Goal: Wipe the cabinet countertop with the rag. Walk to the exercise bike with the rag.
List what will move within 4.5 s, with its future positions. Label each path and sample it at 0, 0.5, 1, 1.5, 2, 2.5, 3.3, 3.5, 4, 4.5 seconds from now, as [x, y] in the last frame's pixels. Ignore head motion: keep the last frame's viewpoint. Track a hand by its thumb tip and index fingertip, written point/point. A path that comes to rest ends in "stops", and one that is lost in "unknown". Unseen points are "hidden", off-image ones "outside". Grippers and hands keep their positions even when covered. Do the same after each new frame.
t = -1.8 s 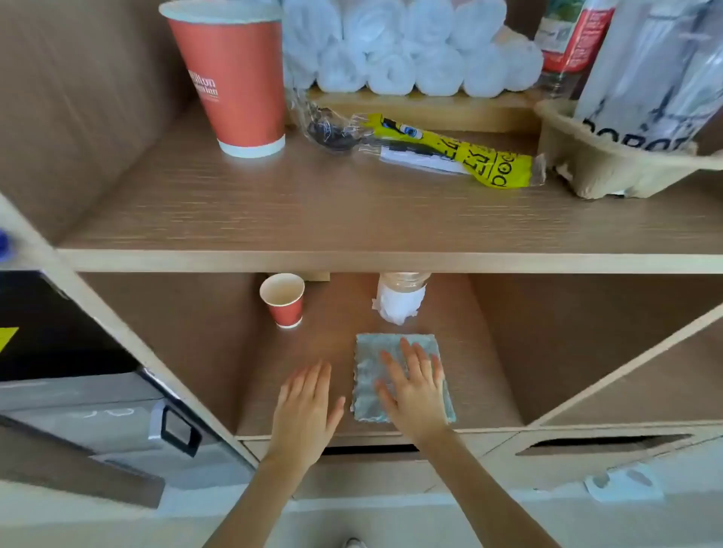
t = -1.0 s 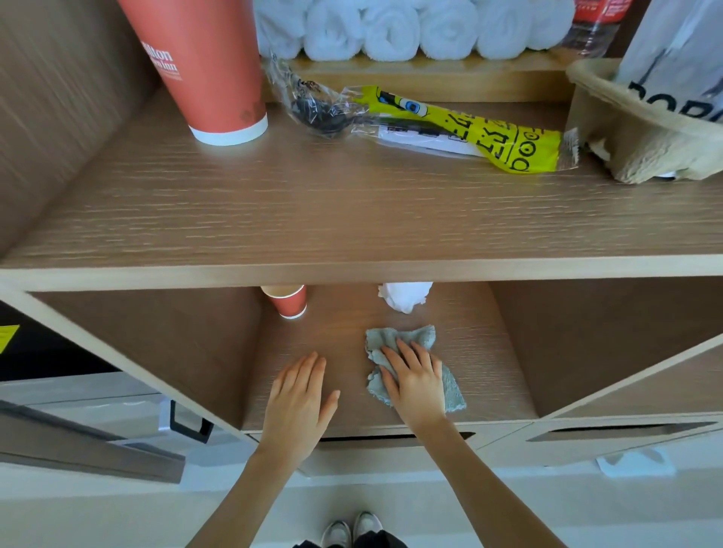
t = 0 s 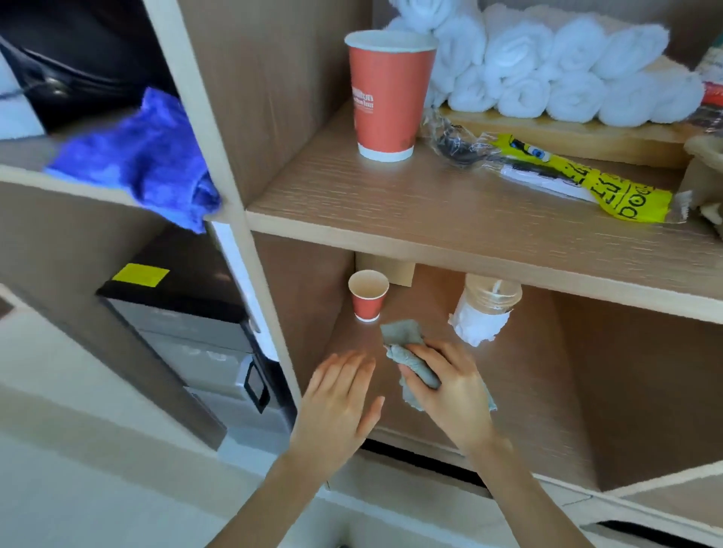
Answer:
gray-green cleaning rag: [418, 362] [198, 527] hidden hidden hidden hidden hidden hidden hidden hidden
left hand: [379, 393]/[367, 364] outside unknown
right hand: [409, 367]/[410, 349] [201, 534]/[190, 511] unknown

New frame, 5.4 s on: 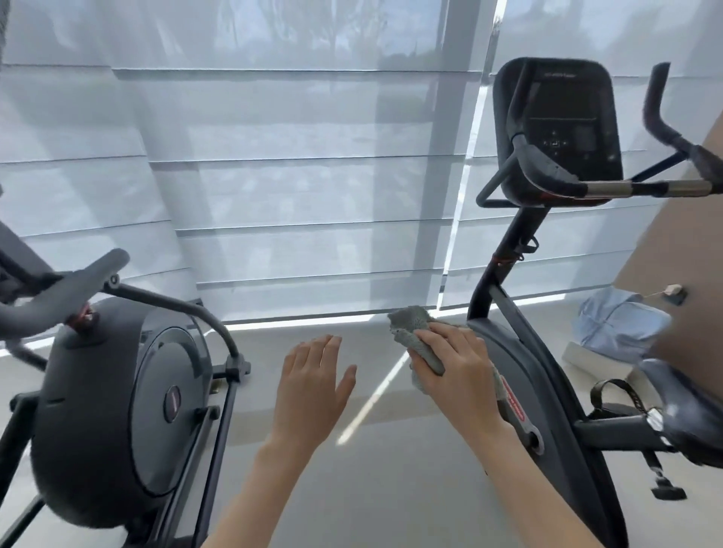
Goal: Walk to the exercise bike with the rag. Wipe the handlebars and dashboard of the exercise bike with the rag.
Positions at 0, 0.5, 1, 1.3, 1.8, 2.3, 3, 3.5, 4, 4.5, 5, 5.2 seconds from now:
gray-green cleaning rag: [421, 345] [404, 215] [422, 158] [443, 143] [473, 115] [509, 69] [535, 72] [535, 70] [534, 66] [533, 68] [519, 104] [524, 73]
left hand: [349, 368]/[333, 344] [359, 228]/[353, 214] [390, 168]/[387, 157] [418, 153]/[417, 145] [462, 121]/[470, 114] [495, 107]/[503, 95] stops
right hand: [417, 349]/[422, 334] [400, 217]/[405, 210] [418, 159]/[424, 155] [439, 145]/[445, 141] [468, 117]/[477, 113] [506, 71]/[513, 63] [533, 69]/[541, 66] [529, 81]/[536, 71] [528, 74]/[538, 60] [519, 84]/[535, 81] [513, 113]/[516, 109] [517, 81]/[526, 78]

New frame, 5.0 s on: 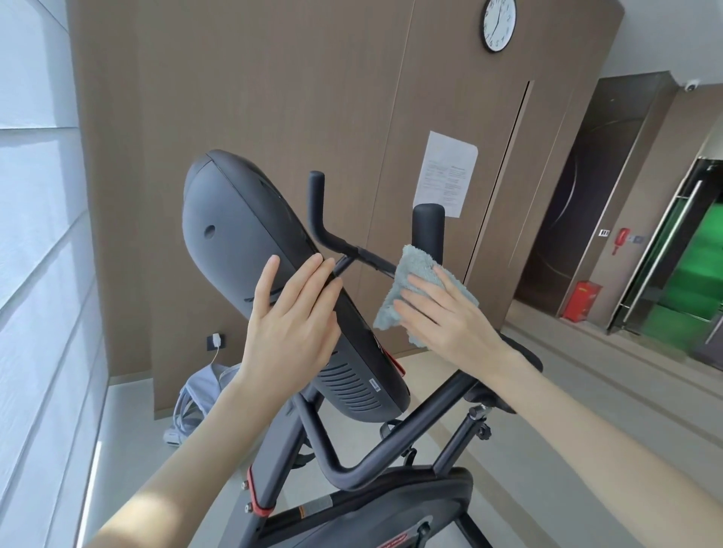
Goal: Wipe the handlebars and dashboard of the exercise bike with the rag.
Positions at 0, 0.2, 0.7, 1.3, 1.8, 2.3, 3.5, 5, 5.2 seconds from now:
gray-green cleaning rag: [416, 289] [413, 232] [421, 298] [417, 228] [417, 261] [420, 301] [452, 336] [451, 307] [470, 265]
left hand: [323, 302]/[326, 275] [321, 301]/[325, 273] [322, 303]/[327, 277] [319, 305]/[328, 276] [325, 303]/[329, 277] [323, 302]/[330, 280] [414, 301]/[423, 266] [427, 294]/[427, 253] [426, 291]/[428, 250]
right hand: [413, 309]/[404, 297] [403, 249]/[407, 238] [420, 325]/[410, 316] [415, 257]/[412, 243] [417, 284]/[415, 265] [422, 331]/[416, 300] [464, 349]/[440, 337] [452, 318]/[440, 280] [477, 271]/[469, 234]

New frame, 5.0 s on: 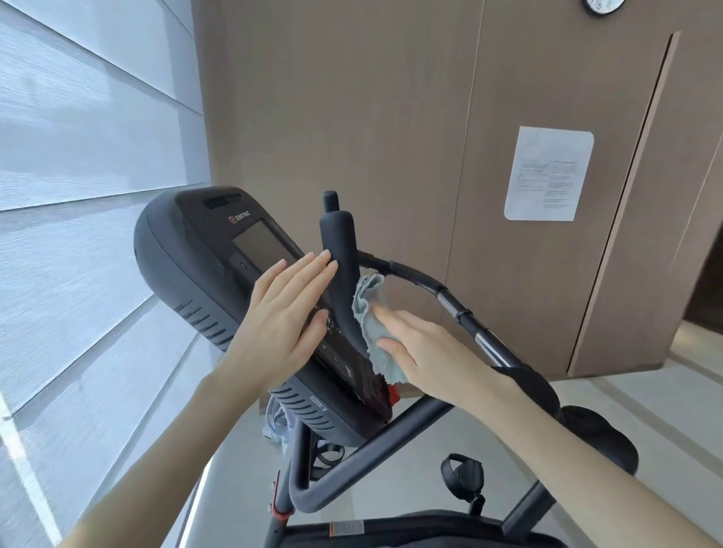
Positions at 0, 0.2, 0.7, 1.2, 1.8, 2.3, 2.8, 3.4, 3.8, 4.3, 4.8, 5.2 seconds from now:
gray-green cleaning rag: [378, 324] [386, 275] [377, 337] [338, 312] [401, 374] [398, 352] [379, 243] [399, 348] [398, 350] [480, 380] [433, 380] [463, 377]
left hand: [322, 308]/[333, 264] [319, 304]/[332, 261] [311, 303]/[328, 255] [273, 315]/[293, 270] [295, 345]/[316, 307] [308, 338]/[327, 306] [321, 320]/[326, 272] [364, 334]/[357, 294] [365, 362]/[362, 315] [377, 374]/[371, 324] [371, 388]/[373, 336] [410, 396]/[415, 351]
right hand: [380, 337]/[365, 293] [395, 282]/[383, 240] [389, 359]/[370, 311] [357, 333]/[342, 325] [418, 387]/[410, 388] [416, 381]/[399, 375] [385, 248]/[372, 212] [406, 358]/[378, 319] [404, 357]/[374, 322] [496, 379]/[458, 364] [475, 407]/[432, 380] [467, 389]/[438, 349]

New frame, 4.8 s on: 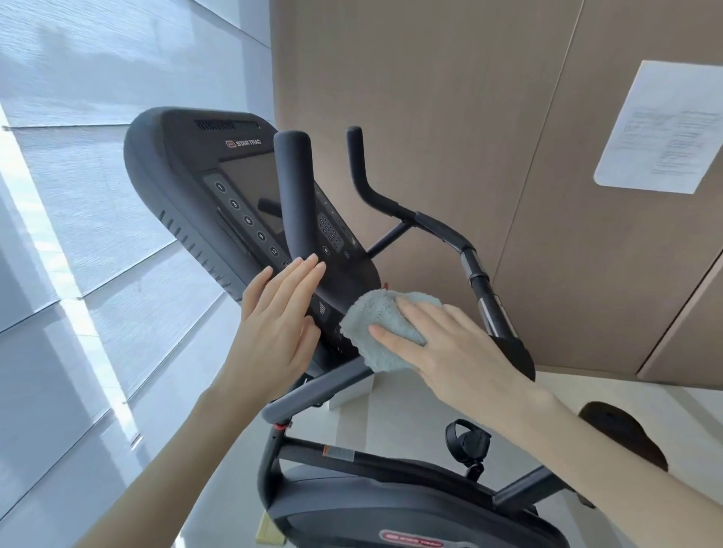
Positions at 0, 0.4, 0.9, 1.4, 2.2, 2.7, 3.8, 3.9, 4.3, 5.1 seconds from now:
gray-green cleaning rag: [384, 325] [406, 325] [471, 366] [540, 343] [542, 366] [440, 334] [511, 355] [525, 355] [537, 302] [504, 354]
left hand: [301, 315]/[320, 267] [335, 330]/[358, 289] [387, 345]/[394, 315] [416, 360]/[403, 332] [431, 369]/[426, 338] [428, 370]/[420, 342] [499, 383]/[469, 349] [503, 385]/[470, 354] [513, 394]/[474, 365] [519, 398]/[485, 367]
right hand: [425, 361]/[380, 323] [402, 337]/[391, 293] [472, 399]/[460, 369] [548, 350]/[524, 328] [538, 377]/[516, 349] [438, 327]/[412, 308] [524, 373]/[495, 347] [540, 375]/[513, 352] [549, 298]/[521, 292] [512, 363]/[495, 336]

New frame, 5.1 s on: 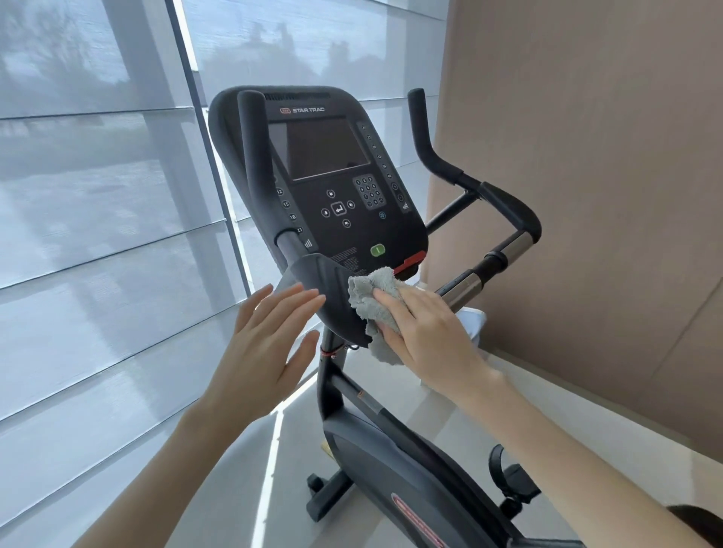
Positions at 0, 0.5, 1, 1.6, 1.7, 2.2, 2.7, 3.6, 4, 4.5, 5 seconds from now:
gray-green cleaning rag: [381, 310] [369, 309] [342, 310] [438, 297] [403, 274] [350, 283] [348, 280] [426, 298] [457, 291] [419, 303] [449, 284]
left hand: [314, 327]/[320, 299] [297, 326]/[303, 287] [290, 333]/[293, 292] [297, 338]/[307, 303] [299, 333]/[308, 299] [302, 311]/[310, 282] [297, 312]/[308, 279] [396, 332]/[390, 317] [402, 338]/[389, 326] [402, 334]/[383, 319] [399, 335]/[384, 322]
right hand: [382, 320]/[383, 291] [365, 325]/[371, 288] [343, 325]/[324, 303] [447, 314]/[435, 278] [410, 283]/[404, 242] [349, 288]/[338, 255] [342, 286]/[343, 247] [426, 317]/[417, 285] [462, 288]/[448, 275] [410, 298]/[401, 289] [442, 260]/[445, 280]

